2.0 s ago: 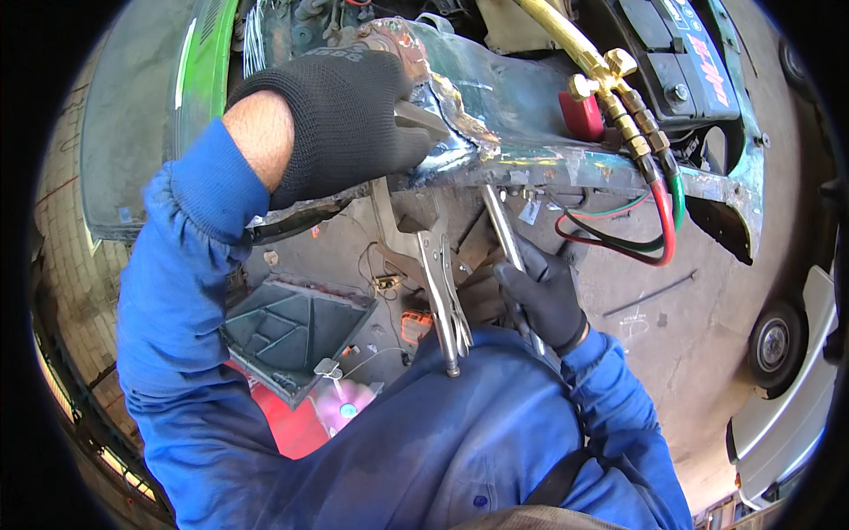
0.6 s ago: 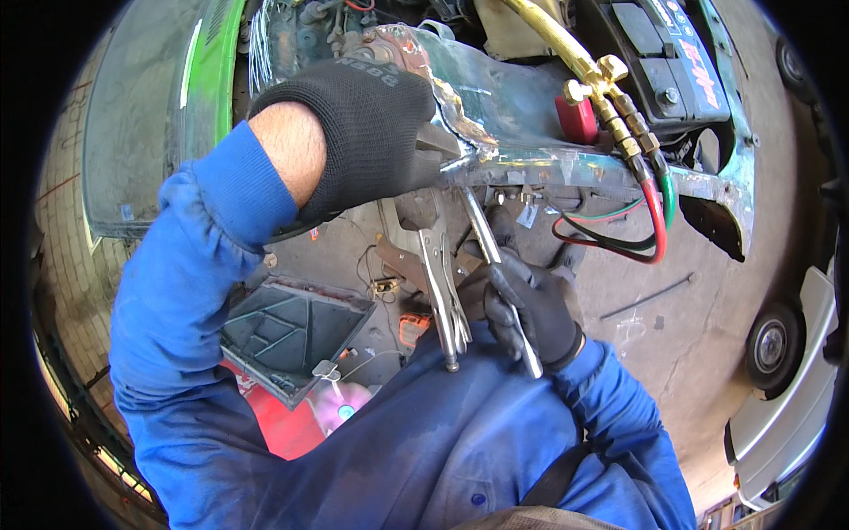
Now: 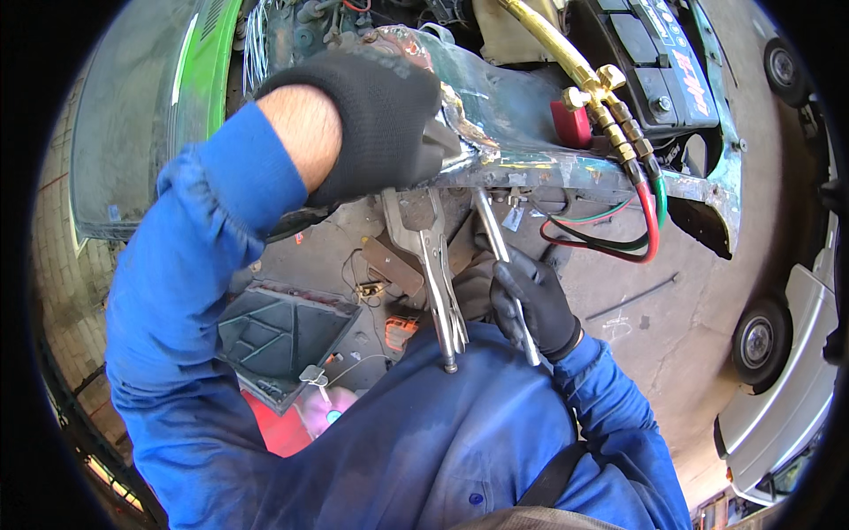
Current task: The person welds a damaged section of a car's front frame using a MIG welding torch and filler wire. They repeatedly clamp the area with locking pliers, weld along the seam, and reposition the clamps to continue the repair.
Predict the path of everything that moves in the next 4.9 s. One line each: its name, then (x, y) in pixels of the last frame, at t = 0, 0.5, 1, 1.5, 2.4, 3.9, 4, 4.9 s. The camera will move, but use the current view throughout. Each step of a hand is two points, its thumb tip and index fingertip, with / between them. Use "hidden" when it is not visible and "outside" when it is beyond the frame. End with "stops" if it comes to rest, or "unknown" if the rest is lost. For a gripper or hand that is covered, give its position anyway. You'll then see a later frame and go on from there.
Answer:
steel body hammer: (501, 258) (509, 257) (505, 258) (553, 310) (720, 153) (717, 176) stops
flat steel dolly bar: (442, 136) (430, 133) (440, 140) (278, 134) (309, 259) (268, 114) (273, 110) (261, 116)
brass welding torch with hoses: (565, 56) (565, 56) (565, 56) (565, 56) (565, 56) (563, 44) (563, 45) (720, 227)
left hand: (415, 154)/(407, 118) (417, 152)/(398, 106) (433, 152)/(404, 114) (287, 150)/(292, 141) (316, 262)/(317, 246) (277, 121)/(263, 109) (279, 121)/(269, 108) (283, 228)/(271, 215)
right hand: (501, 265)/(479, 249) (509, 261)/(490, 253) (498, 270)/(483, 255) (557, 381)/(568, 327) (708, 181)/(726, 143) (608, 115)/(606, 45) (606, 113)/(603, 44) (687, 383)/(712, 324)

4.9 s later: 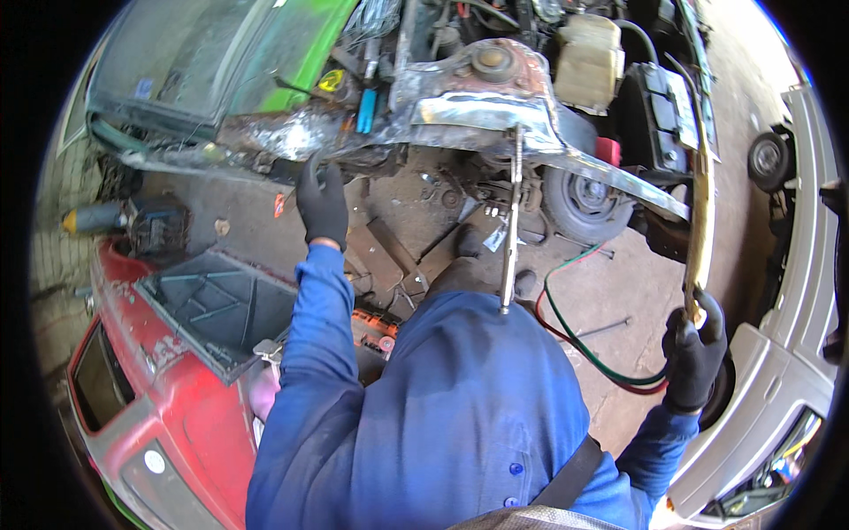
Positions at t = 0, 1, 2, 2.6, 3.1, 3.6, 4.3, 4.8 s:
brass welding torch with hoses: (702, 219) (672, 259) (637, 277) (644, 284) (668, 254) (661, 246) (677, 248) (672, 249)
small orange lighter: hidden hidden (537, 169) (556, 158) (649, 283) (657, 286) (646, 363) (640, 367)
left hand: (333, 166)/(321, 152) (317, 147)/(318, 151) (508, 117)/(547, 138) (552, 123)/(569, 156) (668, 307)/(659, 294) (678, 310)/(670, 294) (650, 376)/(683, 343) (635, 370)/(680, 350)
right hand: (684, 323)/(694, 288) (639, 388)/(661, 355) (644, 405)/(641, 366) (646, 405)/(643, 366) (648, 374)/(654, 331) (671, 349)/(661, 333) (689, 351)/(669, 331) (686, 351)/(664, 334)

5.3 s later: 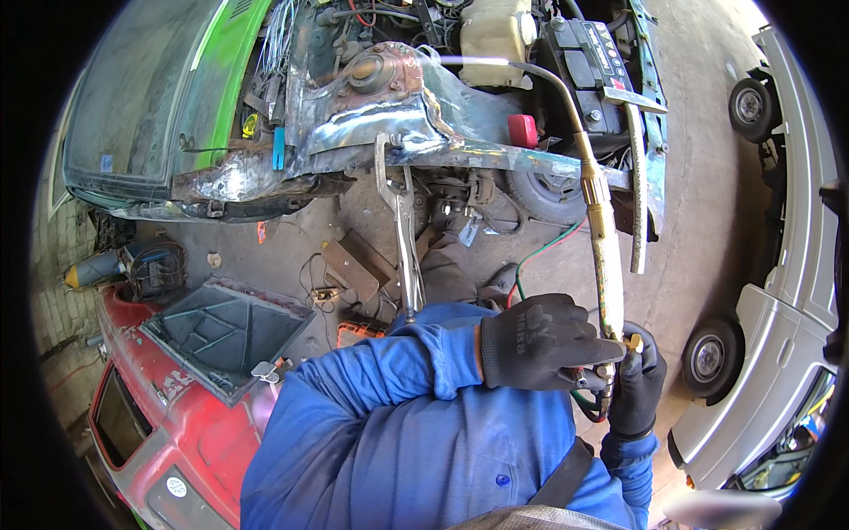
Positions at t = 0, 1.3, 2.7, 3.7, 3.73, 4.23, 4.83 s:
brass welding torch with hoses: (602, 231) (619, 235) (714, 209) (736, 232) (736, 227) (686, 215) (636, 244)
left hand: (571, 376)/(623, 352) (587, 391)/(622, 328) (253, 170)/(253, 164) (287, 58)/(291, 45) (287, 57)/(290, 45) (265, 46)/(263, 34) (212, 89)/(237, 48)
right hand: (635, 354)/(616, 328) (644, 357)/(624, 327) (713, 364)/(700, 317) (717, 397)/(704, 347) (717, 395)/(704, 346) (686, 377)/(673, 331) (655, 370)/(639, 335)

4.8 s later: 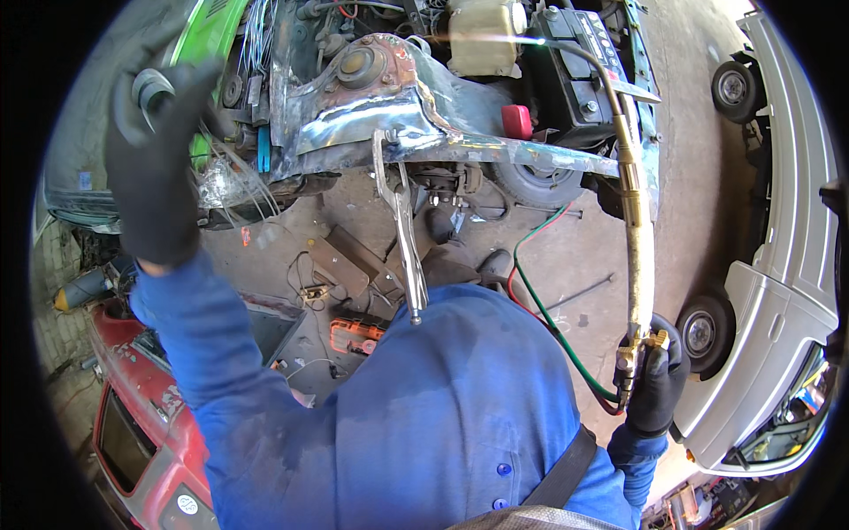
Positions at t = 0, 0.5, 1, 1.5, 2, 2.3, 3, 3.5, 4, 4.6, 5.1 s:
brass welding torch with hoses: (637, 232) (602, 244) (574, 251) (555, 251) stops
coiled filler wire: (219, 166) (366, 309) (355, 298) stops
left hand: (196, 88)/(225, 41) (377, 260)/(368, 227) (353, 255)/(359, 216) (357, 245)/(364, 215) (362, 243)/(366, 213) stops
right hand: (662, 353)/(642, 319) (637, 346)/(618, 323) (614, 350)/(608, 325) (600, 350)/(595, 325) (601, 350)/(596, 326) (601, 350)/(597, 325) stops

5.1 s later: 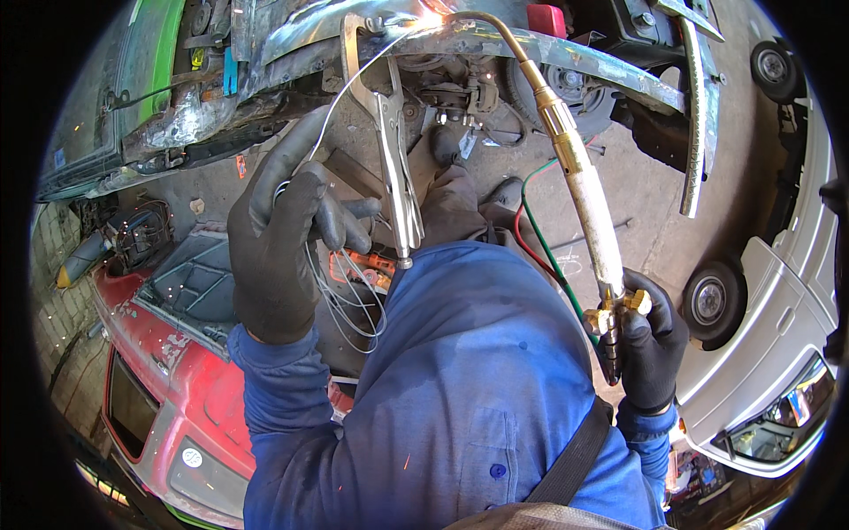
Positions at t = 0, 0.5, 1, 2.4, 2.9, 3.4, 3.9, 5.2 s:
brass welding torch with hoses: (581, 179) (595, 161) (603, 156) (593, 160) (585, 172) (579, 174) stops
coiled filler wire: (309, 231) (483, 297) (636, 353) hidden (324, 234) (307, 234) stops
left hand: (307, 167)/(328, 118) (507, 292)/(510, 208) (594, 379)/(639, 335) (530, 283)/(538, 213) (322, 173)/(334, 136) (304, 164)/(318, 127) stops
right hand: (627, 315)/(623, 279) (647, 319)/(624, 279) (654, 342)/(627, 288) (645, 324)/(619, 283) (631, 312)/(625, 273) (631, 312)/(624, 273) stops

